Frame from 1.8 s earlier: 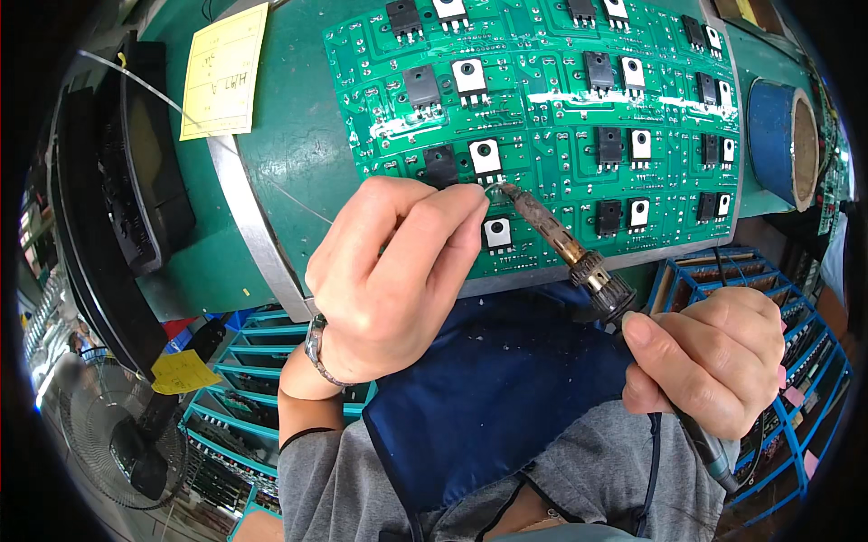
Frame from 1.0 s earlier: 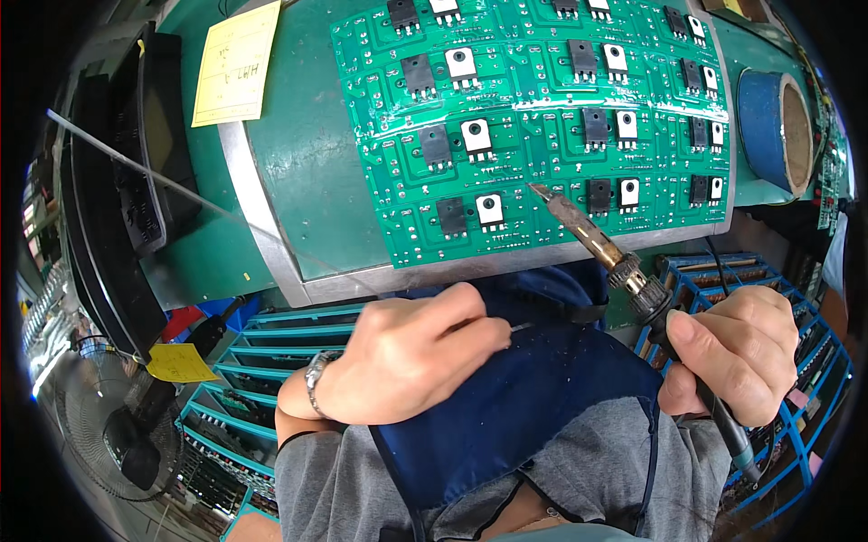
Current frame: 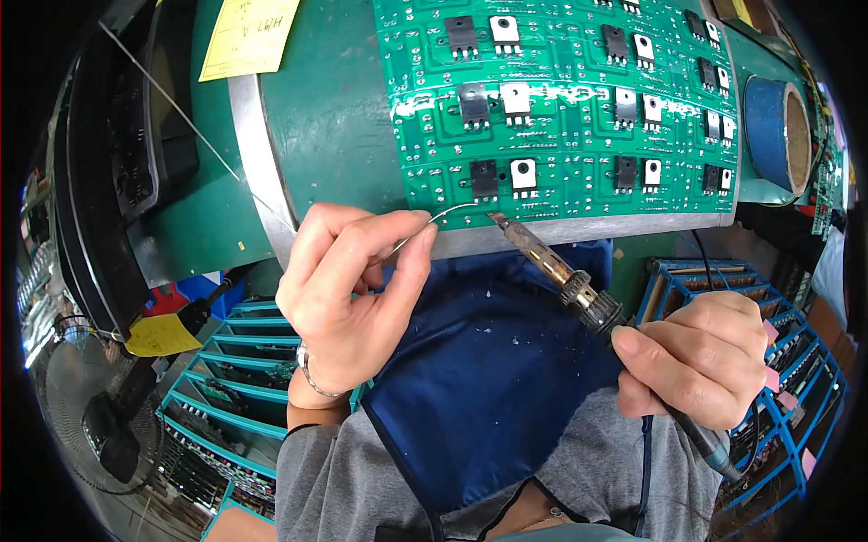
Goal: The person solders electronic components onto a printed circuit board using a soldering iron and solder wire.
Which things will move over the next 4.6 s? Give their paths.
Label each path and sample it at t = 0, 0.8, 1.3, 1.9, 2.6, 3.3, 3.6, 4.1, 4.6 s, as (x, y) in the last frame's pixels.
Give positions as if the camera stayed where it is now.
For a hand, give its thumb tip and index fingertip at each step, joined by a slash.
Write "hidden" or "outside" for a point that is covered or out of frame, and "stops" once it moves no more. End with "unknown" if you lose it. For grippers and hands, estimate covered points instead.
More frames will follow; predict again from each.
soldering iron: (601, 313) (572, 310) (574, 311) (599, 309) (595, 304) (619, 309) (616, 307) (611, 302) (613, 301)
thin silver solder wire: (258, 198) (267, 198) (269, 194) (288, 187) (299, 199) (298, 183) (303, 182) (305, 178) (317, 166)
left hand: (418, 232)/(413, 215) (426, 232)/(422, 216) (426, 231)/(423, 214) (446, 237)/(449, 219) (454, 240)/(465, 216) (460, 241)/(468, 222) (462, 234)/(476, 218) (463, 235)/(473, 211) (466, 229)/(484, 202)
right hand: (605, 374)/(620, 342) (569, 390)/(599, 336) (587, 357)/(592, 337) (601, 370)/(617, 336) (598, 367)/(614, 330) (622, 371)/(636, 336) (620, 366)/(637, 331) (615, 358)/(630, 328) (612, 379)/(641, 325)

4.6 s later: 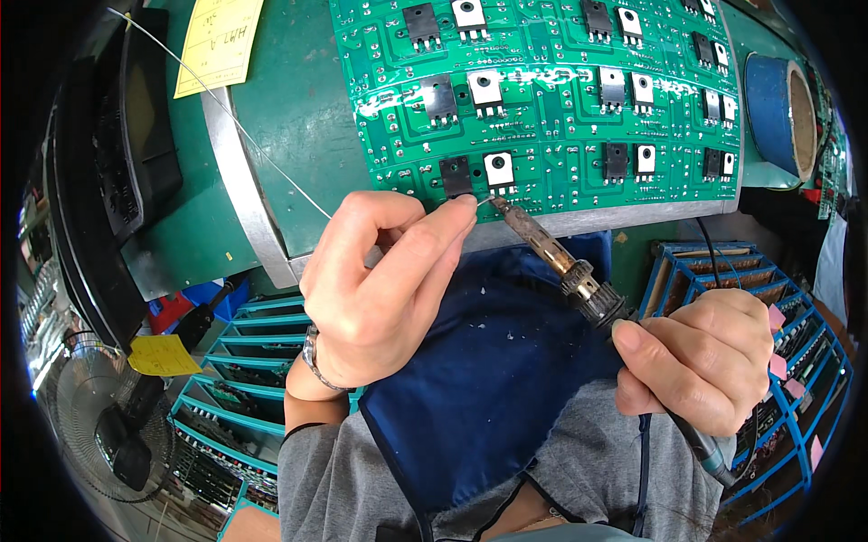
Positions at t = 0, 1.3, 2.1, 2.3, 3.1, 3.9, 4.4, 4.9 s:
soldering iron: (601, 304) (621, 299) (620, 296) (632, 312) (697, 295) (681, 288) stops
thin silver solder wire: (283, 176) (293, 174) (291, 178) (280, 209) (335, 185) (351, 155) (362, 150) (355, 139)
left hand: (444, 228)/(457, 200) (460, 229)/(469, 203) (443, 282)/(468, 257) (445, 327)/(455, 301) (524, 241)/(538, 222) (531, 206)/(551, 191) (538, 204)/(558, 186) (534, 205)/(555, 178)
right hand: (599, 388)/(631, 330) (621, 389)/(651, 323) (625, 377)/(650, 320) (632, 393)/(660, 331) (694, 362)/(716, 315) (683, 341)/(697, 311) (683, 341)/(698, 312) (687, 363)/(710, 312)

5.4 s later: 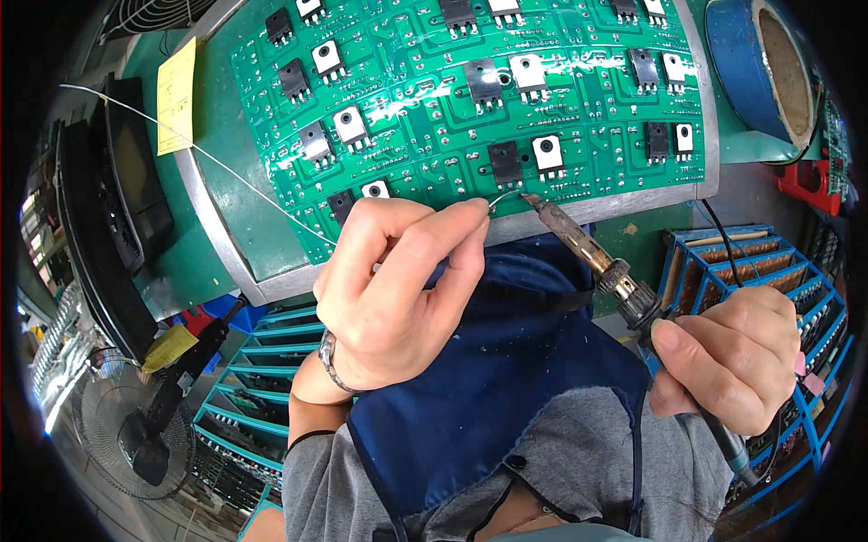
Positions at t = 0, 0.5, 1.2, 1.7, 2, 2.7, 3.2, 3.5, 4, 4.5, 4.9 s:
soldering iron: (640, 306) (630, 298) (642, 306) (655, 297) (651, 295) (655, 292) (671, 295) (670, 291) (669, 290) (675, 298) (828, 275)
thin silver solder wire: (277, 206) (283, 204) (268, 190) (292, 188) (293, 186) (294, 172) (303, 179) (309, 174) (312, 171) (304, 182) (226, 236)
left hand: (464, 226)/(471, 204) (470, 222)/(480, 199) (458, 226)/(461, 199) (483, 221)/(496, 195) (484, 220)/(497, 193) (477, 217)/(500, 188) (495, 227)/(516, 198) (503, 219)/(523, 191) (500, 212)/(526, 187) (492, 275)/(517, 242) (505, 358)/(520, 342)
right hand: (640, 375)/(659, 333) (629, 385)/(660, 326) (639, 393)/(673, 330) (651, 383)/(685, 322) (650, 379)/(681, 321) (654, 377)/(684, 319) (665, 388)/(699, 324) (664, 386)/(698, 321) (662, 384)/(697, 319) (674, 393)/(710, 328) (823, 331)/(842, 286)

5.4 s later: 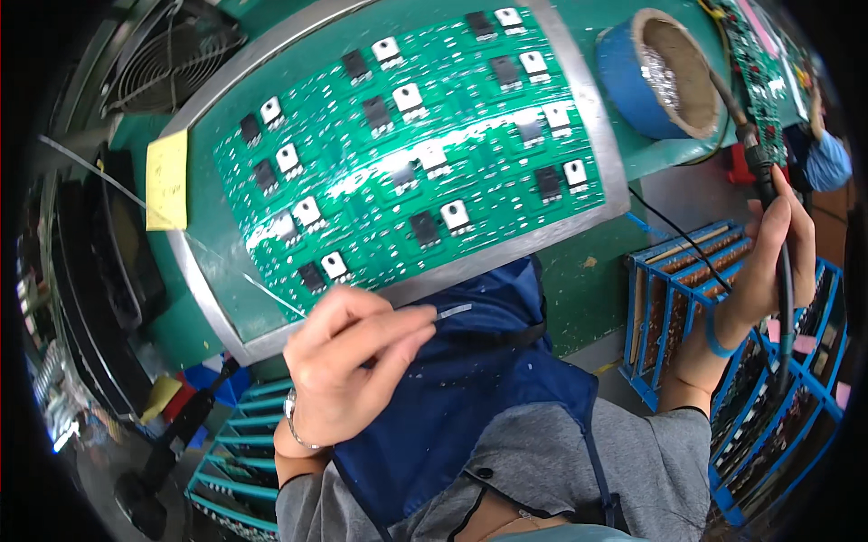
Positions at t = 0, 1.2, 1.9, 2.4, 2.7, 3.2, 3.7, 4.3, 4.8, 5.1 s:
soldering iron: (762, 165) (513, 252) (512, 257) (532, 252) (529, 249) (529, 250) (554, 250) (547, 240) (548, 241) (565, 249)
thin silver solder wire: (251, 280) (226, 243) (227, 236) (238, 237) (240, 235) (240, 233) (243, 227) (249, 223) (251, 216) (248, 216)
left hand: (418, 331)/(422, 310) (369, 238)/(357, 218) (368, 233)/(357, 210) (388, 236)/(380, 213) (390, 233)/(382, 210) (392, 232)/(386, 206) (389, 226)/(392, 203) (404, 225)/(407, 198) (407, 220)/(411, 193) (401, 223)/(400, 197)
right hand: (779, 192)/(774, 168) (535, 319)/(533, 270) (535, 330)/(544, 269) (549, 327)/(554, 268) (550, 326)/(568, 261) (551, 331)/(563, 258) (574, 336)/(589, 262) (573, 314)/(586, 252) (574, 309)/(588, 254) (584, 329)/(602, 265)

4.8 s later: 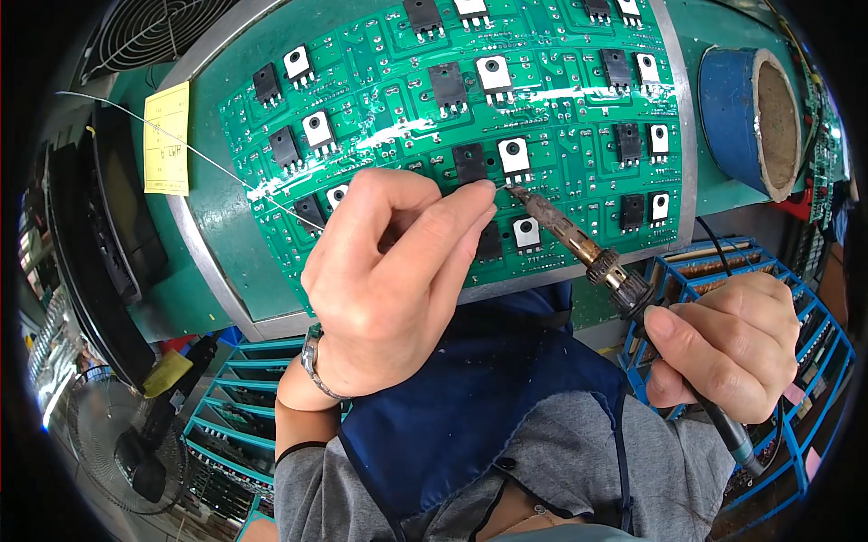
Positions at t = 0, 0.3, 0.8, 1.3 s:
soldering iron: (632, 293) (645, 306) (648, 292) (648, 288)
thin silver solder wire: (266, 198) (261, 201) (274, 196) (279, 185)
left hand: (465, 217)/(479, 191) (459, 222)/(467, 197) (478, 223)/(488, 199) (486, 216)/(500, 188)
right hand: (640, 375)/(669, 322) (641, 396)/(677, 337) (646, 384)/(679, 318) (644, 389)/(678, 317)

